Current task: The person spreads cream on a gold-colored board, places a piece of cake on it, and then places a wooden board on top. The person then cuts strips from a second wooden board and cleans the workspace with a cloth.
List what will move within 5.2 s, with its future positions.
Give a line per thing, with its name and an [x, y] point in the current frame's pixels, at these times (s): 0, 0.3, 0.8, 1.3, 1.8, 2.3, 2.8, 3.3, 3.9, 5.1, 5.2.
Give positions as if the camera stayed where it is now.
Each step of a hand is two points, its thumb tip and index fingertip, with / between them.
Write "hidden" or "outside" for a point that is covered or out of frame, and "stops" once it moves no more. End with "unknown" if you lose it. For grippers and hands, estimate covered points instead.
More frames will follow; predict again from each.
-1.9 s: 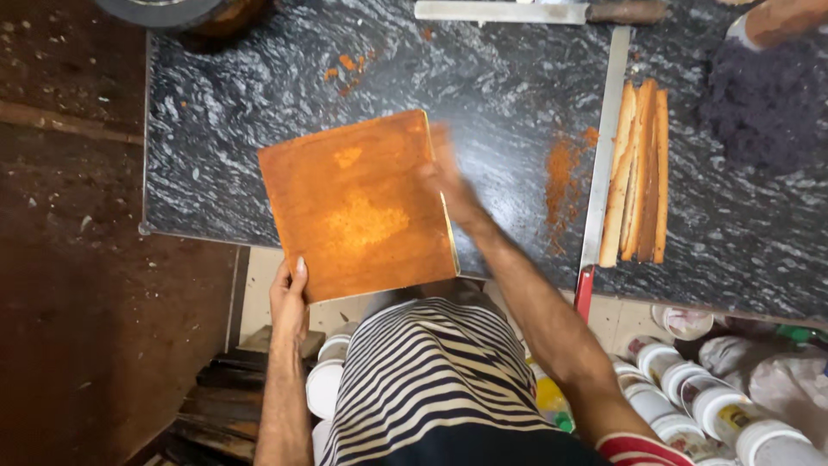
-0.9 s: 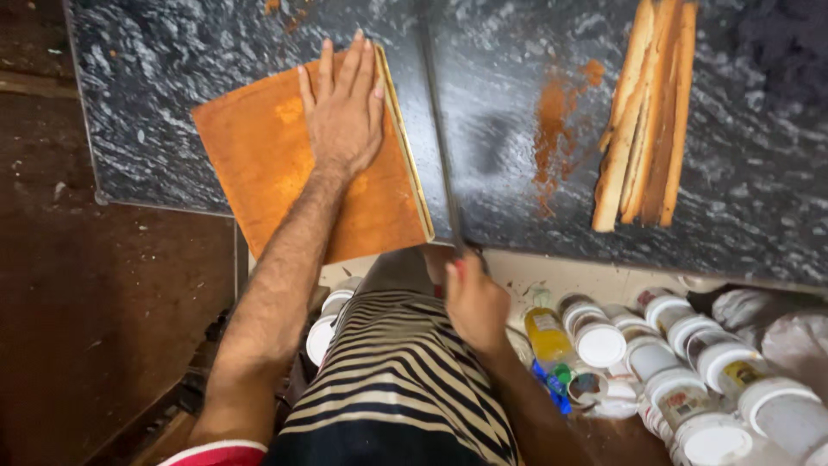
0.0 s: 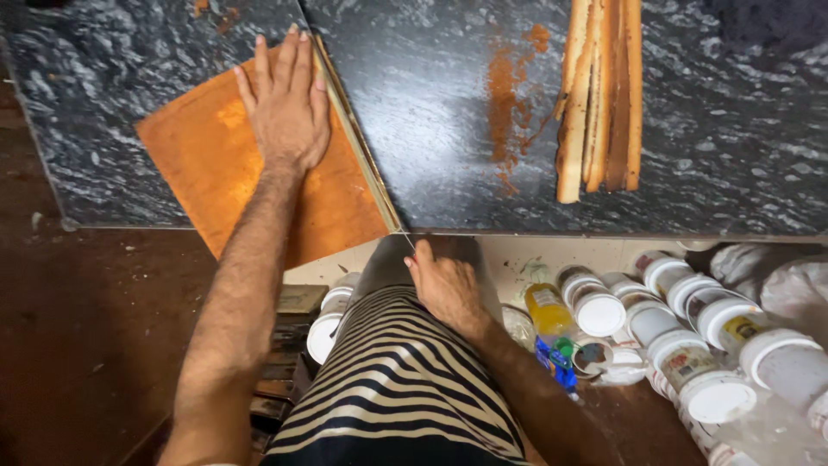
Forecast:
square sponge cake on gold board: [265, 158] [270, 152] [259, 182] [249, 185] [279, 173] [305, 142] [300, 132] [253, 138] [308, 134] [233, 155] [248, 144]
long red-handled knife: [362, 142] [361, 143] [460, 116] [442, 89] stops
left hand: [320, 78]/[306, 36] [320, 76]/[306, 33] [297, 89]/[274, 47] [216, 249]/[247, 232] [316, 250]/[336, 251] [224, 208]/[182, 170] [262, 178]/[209, 117] [201, 114]/[180, 88] [139, 94]/[58, 61] [211, 196]/[162, 175] [205, 188]/[166, 174]
right hand: [405, 255]/[420, 247] [405, 258]/[418, 254] [467, 228]/[483, 226] [351, 195]/[373, 128] [340, 126]/[361, 61] [416, 157]/[452, 107] [382, 142]/[432, 100] [296, 135]/[343, 72] [304, 127]/[351, 67] [309, 202]/[342, 142] [367, 184]/[398, 140]

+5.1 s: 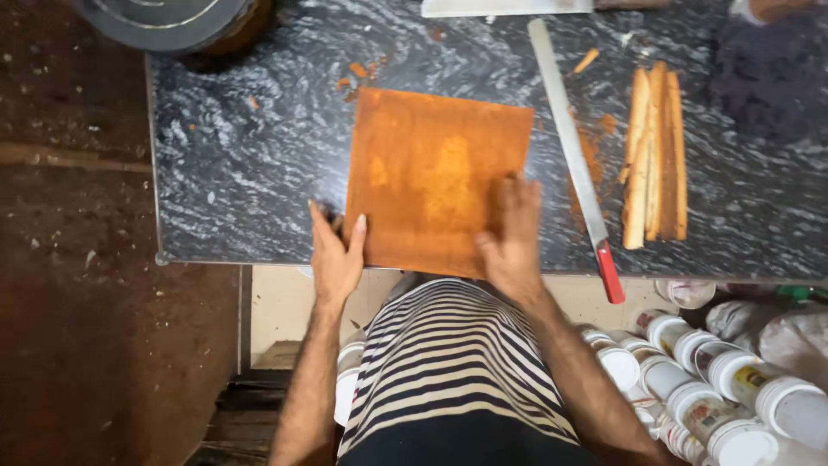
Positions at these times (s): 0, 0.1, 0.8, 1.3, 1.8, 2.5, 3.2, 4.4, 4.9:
square sponge cake on gold board: [437, 181] [437, 176] [473, 169] [468, 167] [239, 71] outside stops
long red-handled knife: [574, 158] [574, 158] [574, 158] [574, 158] [574, 158] [574, 158] [574, 158] [597, 146] [721, 216]
bunch of cake trimming strips: [655, 155] [655, 155] [655, 155] [655, 155] [655, 155] [655, 155] [655, 155] [655, 155] [617, 168]
left hand: [364, 219]/[312, 197] [362, 211]/[310, 198] [388, 163]/[418, 164] [391, 166]/[434, 171] [185, 146]/[218, 111] [342, 168]/[350, 164] [440, 220]/[428, 203] [602, 177]/[566, 150] [596, 177]/[595, 140]
right hand: [474, 230]/[510, 182] [529, 218]/[549, 187] [549, 211]/[532, 200] [535, 211]/[527, 197] [535, 178]/[550, 151] [459, 228]/[460, 209] [784, 80]/[803, 24] [652, 268]/[649, 258] [719, 295]/[735, 274]

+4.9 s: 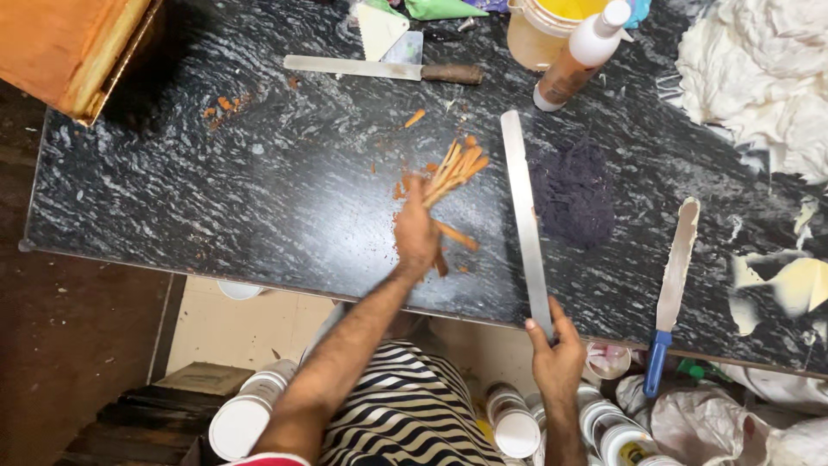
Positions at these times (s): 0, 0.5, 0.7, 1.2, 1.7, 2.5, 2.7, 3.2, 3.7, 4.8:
long red-handled knife: [530, 246] [490, 200] [439, 183] [405, 162] [364, 113] [433, 295] [376, 255] [292, 156] [339, 110] [336, 175]
bunch of cake trimming strips: [440, 201] [335, 186] [340, 190] [342, 190] [365, 205] [365, 205] [365, 205] [315, 180] [328, 177] [264, 318]
worn metal baking tray: hidden hidden hidden hidden hidden hidden hidden [232, 290] [269, 325] [263, 325]
left hand: [424, 208]/[416, 175] [313, 189]/[312, 161] [325, 181]/[307, 153] [301, 174]/[288, 171] [305, 202]/[281, 186] [204, 363]/[213, 358] [196, 296]/[210, 298] [221, 281]/[231, 278] [260, 367]/[271, 365] [257, 372]/[267, 364]
right hand: [532, 323]/[548, 303] [497, 265]/[501, 248] [464, 241]/[463, 227] [439, 201]/[436, 182] [387, 128]/[376, 115] [462, 278]/[467, 258] [431, 289]/[437, 270] [348, 218]/[349, 199] [376, 132]/[368, 118] [354, 216]/[347, 202]

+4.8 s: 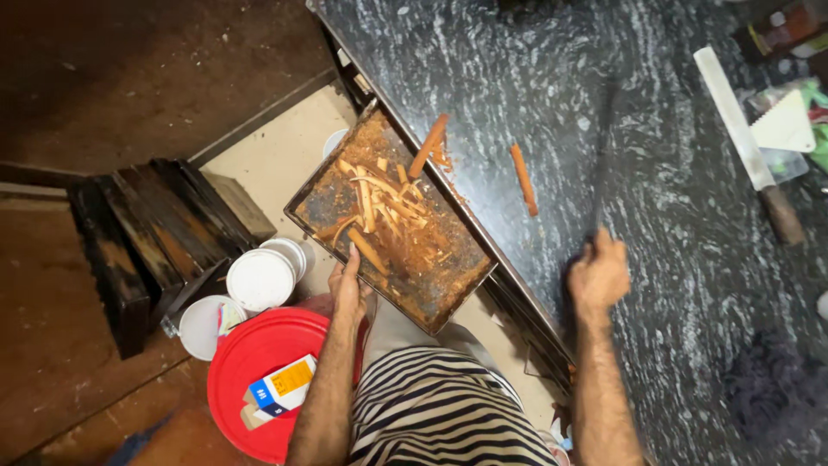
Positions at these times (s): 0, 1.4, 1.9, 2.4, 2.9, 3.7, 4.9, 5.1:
long red-handled knife: [600, 194] [540, 26] [568, 202] [478, 223] [475, 341] [722, 132] stops
bunch of cake trimming strips: [386, 205] [265, 143] [310, 130] [373, 186] [364, 135] hidden hidden hidden
worn metal baking tray: [391, 217] [288, 142] [319, 146] [391, 191] [374, 152] hidden hidden hidden
dark purple cloth: [774, 388] [774, 388] [774, 388] [774, 388] [774, 388] [762, 408] [625, 441] [618, 397]
left hand: [354, 250]/[360, 249] [252, 190]/[263, 190] [277, 179]/[293, 182] [337, 215]/[352, 226] [339, 162]/[351, 171] [364, 141]/[376, 148] outside [659, 464]/[666, 393]
right hand: [583, 245]/[592, 229] [542, 60]/[542, 48] [575, 238]/[573, 218] [498, 260]/[494, 234] [499, 394]/[490, 352] [758, 379]/[799, 390] [646, 429]/[611, 377] [623, 365]/[604, 343]

